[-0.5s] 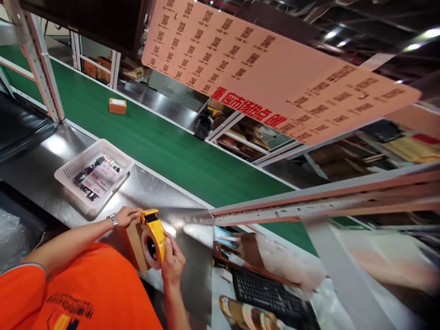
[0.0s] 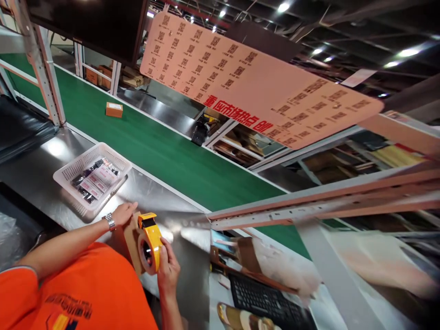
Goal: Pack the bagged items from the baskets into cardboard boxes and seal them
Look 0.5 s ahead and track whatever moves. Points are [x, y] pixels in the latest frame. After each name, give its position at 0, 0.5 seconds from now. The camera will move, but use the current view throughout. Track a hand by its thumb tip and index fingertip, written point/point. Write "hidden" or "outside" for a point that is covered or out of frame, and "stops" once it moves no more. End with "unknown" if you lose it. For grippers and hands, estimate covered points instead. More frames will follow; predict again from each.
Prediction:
right hand: [162, 245]/[156, 237] [150, 248]/[152, 237]

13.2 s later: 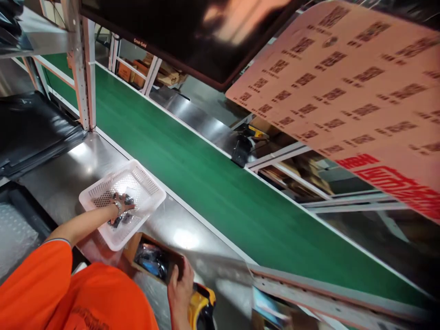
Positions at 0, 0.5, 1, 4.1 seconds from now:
small brown cardboard box: [155, 259] [154, 262] [154, 262] [146, 261]
clear bag of small black items: [124, 207] [130, 211] [129, 213] [142, 256]
left hand: [122, 229]/[131, 207] [122, 242]/[137, 212] [120, 225]/[130, 217] [121, 222]/[116, 218]
right hand: [178, 265]/[183, 256] [176, 267]/[182, 258] [177, 267]/[181, 258] [156, 269]/[157, 255]

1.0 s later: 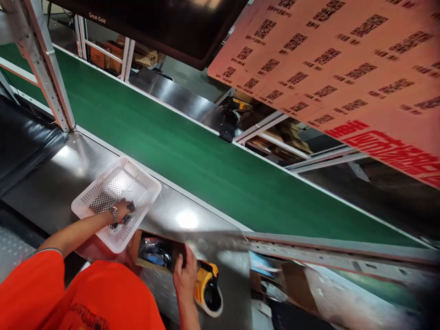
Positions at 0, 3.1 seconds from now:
clear bag of small black items: [126, 211] [146, 252]
left hand: [120, 225]/[129, 215] [119, 223]/[114, 220]
right hand: [181, 255]/[184, 244] [161, 262]/[160, 246]

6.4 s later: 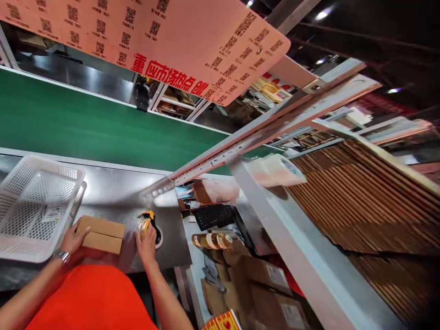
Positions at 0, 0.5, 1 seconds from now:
small brown cardboard box: [100, 236] [112, 235] [108, 236]
yellow tape dispenser: [149, 230] [149, 228] [121, 236]
left hand: [89, 225]/[88, 220] [105, 219]/[107, 217] [103, 212]/[106, 215]
right hand: [134, 229]/[143, 221] [151, 224]/[151, 214] [133, 221]/[128, 216]

